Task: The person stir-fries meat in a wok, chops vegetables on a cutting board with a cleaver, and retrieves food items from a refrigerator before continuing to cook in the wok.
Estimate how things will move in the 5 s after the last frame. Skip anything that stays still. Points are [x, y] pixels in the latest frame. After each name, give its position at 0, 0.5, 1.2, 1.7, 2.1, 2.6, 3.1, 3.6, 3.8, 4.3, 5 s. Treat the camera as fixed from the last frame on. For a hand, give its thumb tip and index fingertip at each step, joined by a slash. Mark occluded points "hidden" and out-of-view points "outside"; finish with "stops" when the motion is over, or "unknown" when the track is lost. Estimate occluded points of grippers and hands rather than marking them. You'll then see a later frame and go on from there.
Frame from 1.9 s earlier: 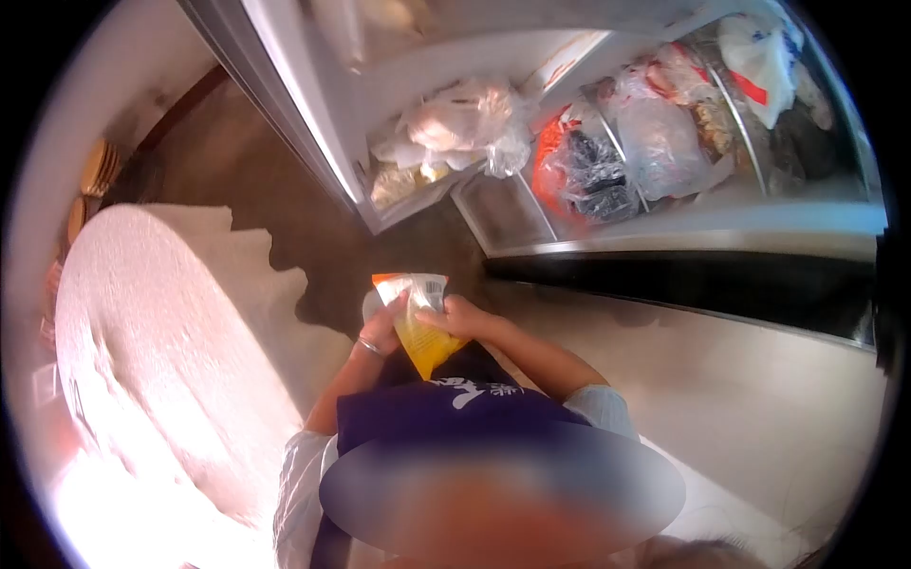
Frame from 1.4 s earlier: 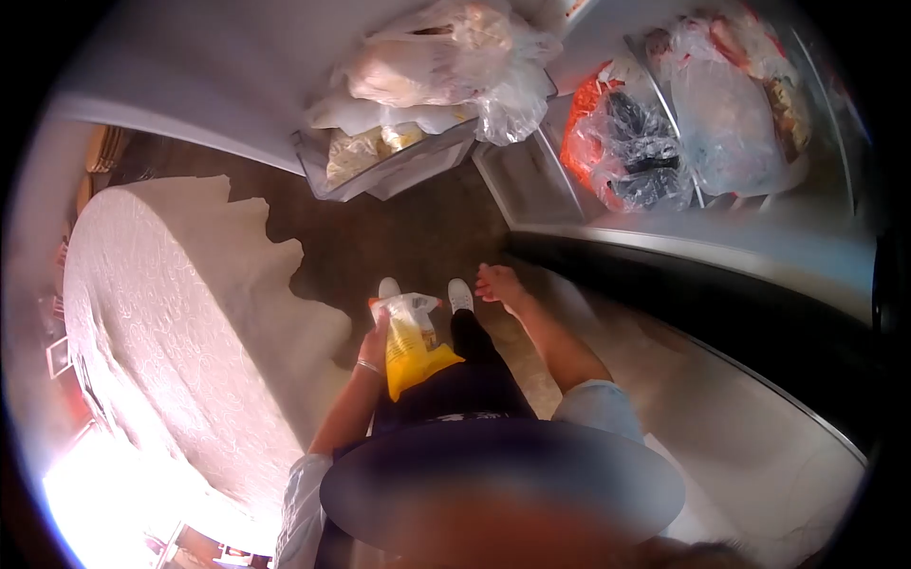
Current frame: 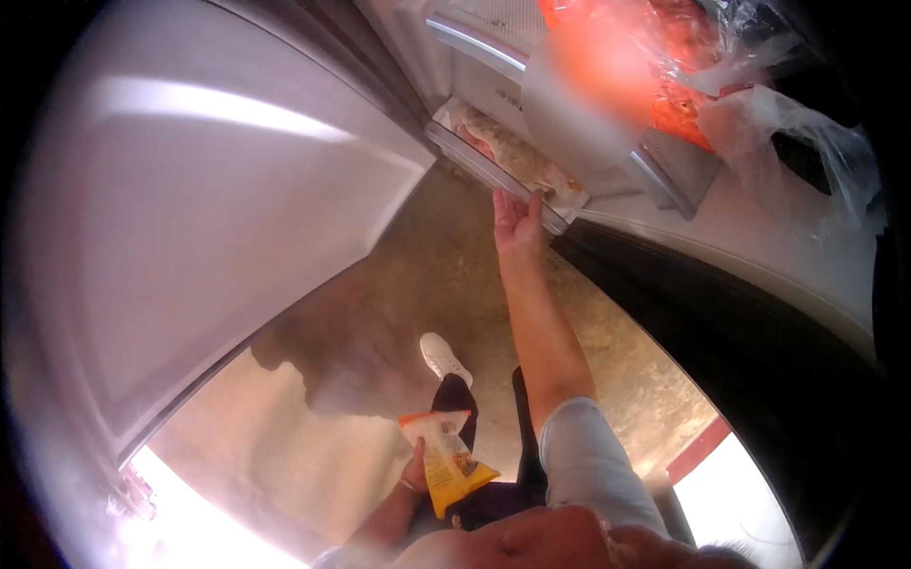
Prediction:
deep clear freezer drawer with silver handle: [555, 114] [555, 114] [555, 114] [555, 114] [555, 114] [555, 114] [555, 114] [555, 114] [555, 114] [555, 114] [574, 97]
small knotted white bag of food: [501, 151] [501, 151] [501, 151] [501, 151] [501, 151] [473, 153] [489, 151] [427, 268] [461, 193] [480, 167] [480, 167]
right hand: [543, 193]/[524, 186] [519, 196]/[504, 198] [506, 188]/[538, 160] [521, 211]/[543, 174] [497, 241]/[520, 204] [475, 177]/[489, 140] [492, 181]/[511, 156] [452, 296]/[452, 269] [479, 233]/[482, 206] [544, 153]/[538, 143] [607, 120]/[602, 104]

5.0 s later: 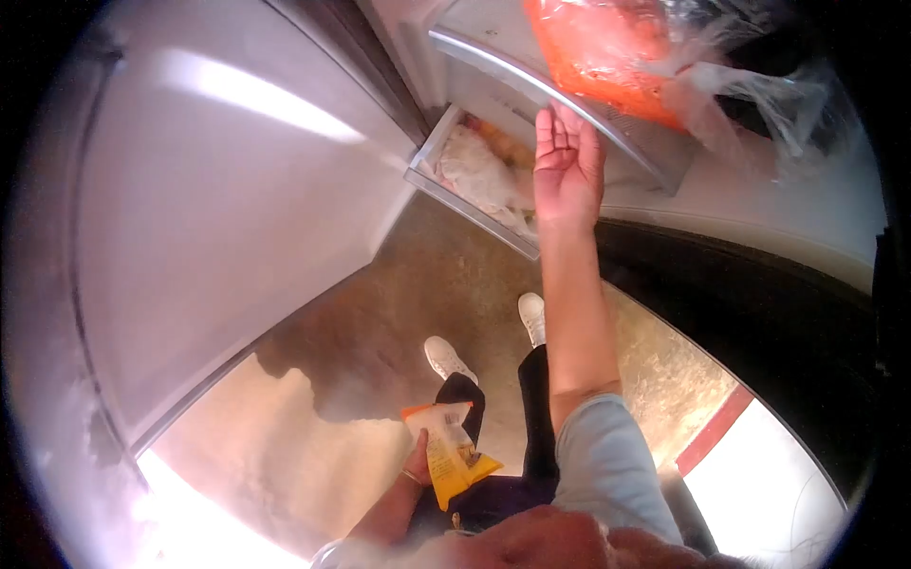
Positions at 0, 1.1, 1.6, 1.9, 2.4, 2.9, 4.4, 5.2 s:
small yellow and white food pouch: [448, 452] [465, 470] [464, 474] [456, 477] [452, 477] [452, 479] [447, 490] [438, 480]
deep clear freezer drawer with silver handle: [555, 102] [523, 149] [499, 164] stops
clear knotted bag of pale food: hidden [514, 193] [499, 192] [522, 194] [557, 184] [607, 187] [517, 195] [512, 194]
left hand: [422, 427]/[453, 431] [433, 445]/[465, 442] [431, 453]/[460, 447] [422, 456]/[454, 449] [421, 456]/[453, 449] [422, 456]/[453, 450] [419, 471]/[449, 461] [406, 463]/[437, 456]
right hand: [586, 121]/[581, 107] [511, 267]/[507, 255] [525, 215]/[535, 218] [563, 177]/[556, 187] [646, 148]/[638, 149] [713, 189]/[681, 197] [488, 258]/[526, 163] [493, 266]/[519, 206]

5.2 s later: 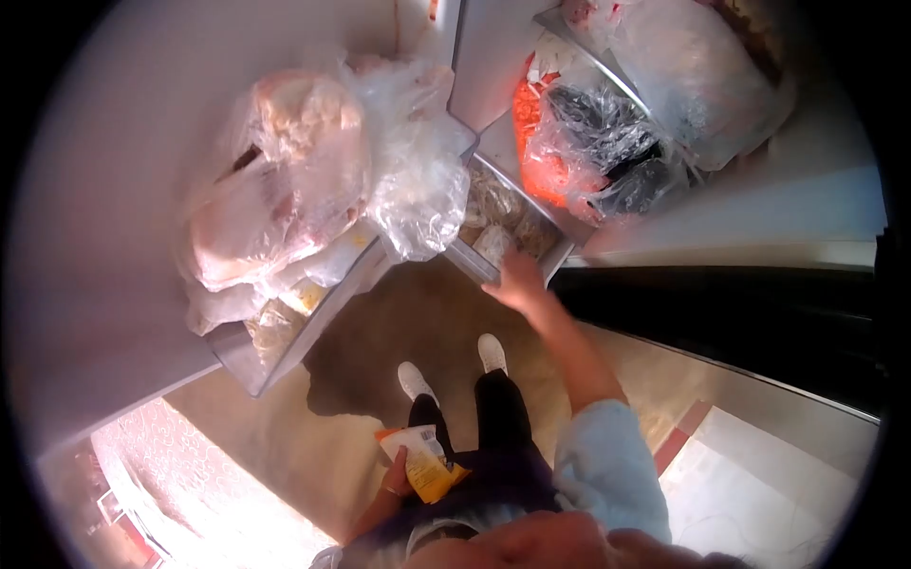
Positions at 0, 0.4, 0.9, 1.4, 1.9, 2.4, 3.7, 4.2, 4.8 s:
small yellow and white food pouch: [424, 462] [431, 456] [436, 451] [443, 442] [451, 406] [488, 382] [500, 391] stops
deep clear freezer drawer with silver handle: [498, 226] [498, 226] [507, 219] [533, 225] stops
small knotted white bag of food: hidden hidden hidden [471, 229] [471, 229] [472, 240] [469, 310] stops
large orange dried shrimp packet: hidden hidden hidden [511, 236] [511, 236] [511, 236] [503, 239] [502, 239] [480, 249]
left hand: [400, 445]/[424, 443] [409, 444]/[433, 441] [414, 438]/[442, 433] [423, 425]/[439, 423] [432, 386]/[450, 383] [471, 373]/[476, 372] [507, 376]/[498, 377] stops
right hand: [482, 286]/[499, 254] [463, 250]/[457, 251] [496, 227]/[492, 221] [516, 250]/[511, 248] [478, 258]/[492, 231] [474, 251]/[489, 234] [523, 263]/[520, 249] [514, 253]/[513, 232] [496, 283]/[492, 260]

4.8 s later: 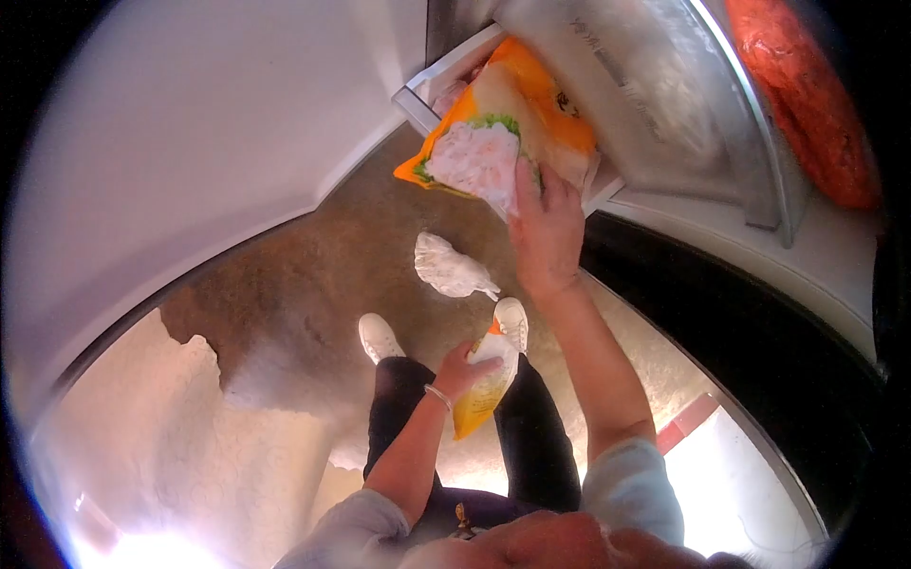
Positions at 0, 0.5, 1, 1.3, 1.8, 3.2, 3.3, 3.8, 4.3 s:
small yellow and white food pouch: [487, 381] [491, 378] [492, 381] [492, 381] [486, 398] [508, 379] [510, 380] [510, 380] [503, 371]
large orange dried shrimp packet: [501, 134] [503, 156] [499, 159] [474, 155] [420, 205] [451, 201] stops
white plastic bag with red print: [494, 72] [494, 72] [494, 72] [494, 72] [494, 72] [531, 119] [528, 135] [557, 168] [632, 184]
left hand: [499, 362]/[489, 352] [502, 362]/[492, 353] [504, 363]/[493, 352] [504, 364]/[492, 353] [501, 369]/[492, 349] [521, 367]/[506, 352] [521, 366]/[507, 352] [521, 367]/[504, 352] [505, 355]/[494, 339]
right hand: [522, 208]/[524, 161] [523, 235]/[524, 195] [559, 147]/[586, 135] [538, 168]/[554, 149] [425, 252]/[430, 219] [552, 204]/[553, 171] [545, 221]/[541, 183] [564, 276]/[578, 223] [668, 260]/[675, 227]

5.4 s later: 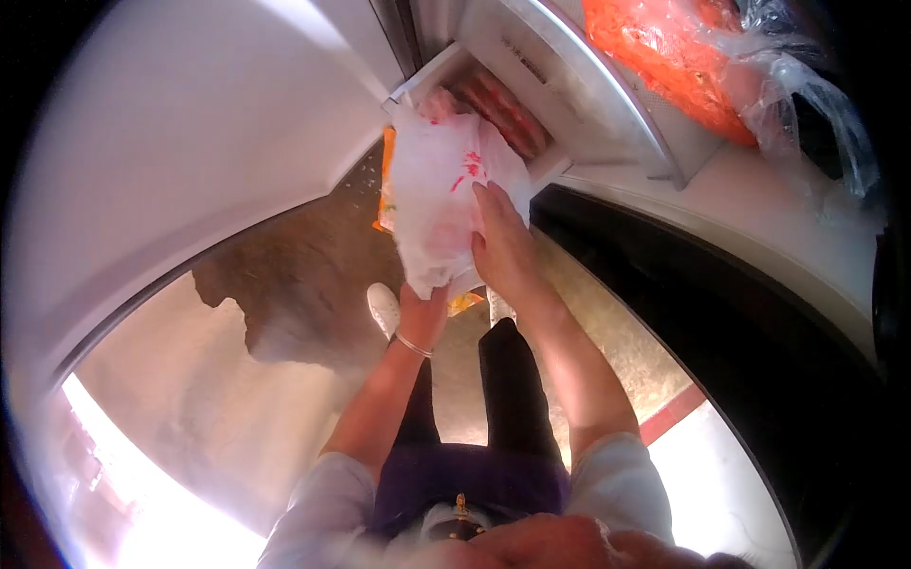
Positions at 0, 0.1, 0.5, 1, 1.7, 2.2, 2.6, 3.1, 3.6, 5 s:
large orange dried shrimp packet: [387, 185] [387, 185] [387, 185] [387, 185] [387, 185] [387, 185] [387, 185] [387, 185] [387, 185] [409, 289]
white plastic bag with red print: [450, 192] [456, 188] [437, 175] [426, 164] [458, 150] [489, 141] [519, 160] [508, 129] [500, 120] [500, 120]
red sausage stick: hidden hidden hidden hidden hidden hidden hidden [507, 232] [527, 154] [403, 363]
left hand: [447, 277]/[443, 257] [437, 282]/[435, 264] [384, 237]/[392, 221] [369, 202]/[392, 192] [356, 155]/[421, 164] [459, 221]/[471, 182] [459, 238]/[458, 212] [466, 111]/[461, 89] [388, 286]/[392, 283] [368, 298]/[370, 277]
right hand: [484, 226]/[478, 193] [478, 218]/[472, 187] [525, 133]/[525, 132] [534, 94]/[543, 84] [555, 159]/[548, 138] [478, 144]/[478, 125] [492, 152]/[488, 125] [522, 249]/[534, 201] [526, 138]/[523, 147] [420, 372]/[420, 361]

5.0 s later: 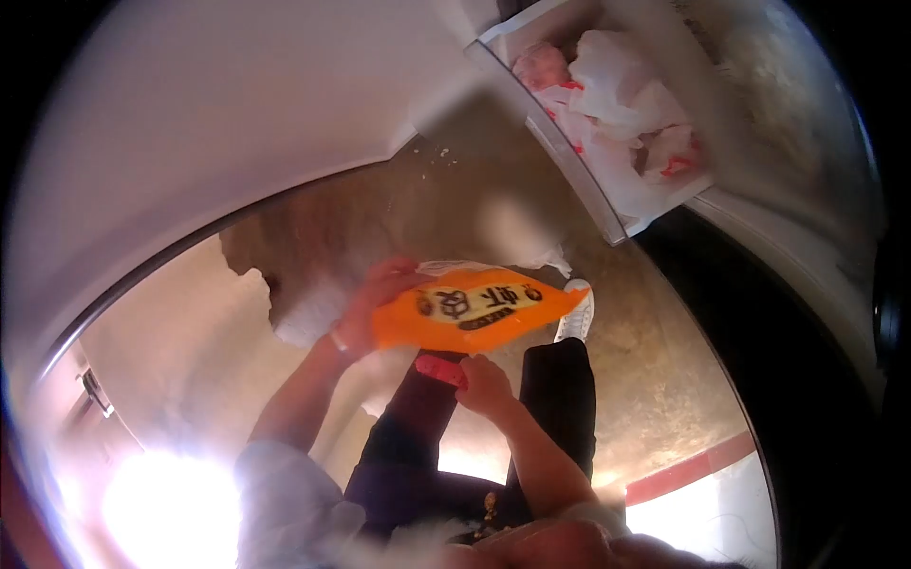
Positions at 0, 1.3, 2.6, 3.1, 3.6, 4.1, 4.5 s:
small knotted white bag of food: [522, 239] [522, 239] [516, 259] [597, 150] hidden hidden hidden
large orange dried shrimp packet: [473, 306] [612, 92] [606, 22] [606, 22] [606, 22] hidden hidden
red sausage stick: [447, 373] [474, 366] [463, 397] [449, 376] [458, 375] [453, 391] [449, 403]
left hand: [420, 307]/[426, 280] [591, 56]/[568, 22] [500, 274]/[497, 252] [575, 137]/[565, 147] [603, 92]/[570, 54] [634, 66]/outside [514, 221]/[508, 192]
right hand: [464, 387]/[466, 374] [472, 375]/[480, 353] [479, 410]/[481, 397] [465, 395]/[470, 382] [467, 392]/[473, 377] [457, 391]/[466, 376] [470, 416]/[473, 404]

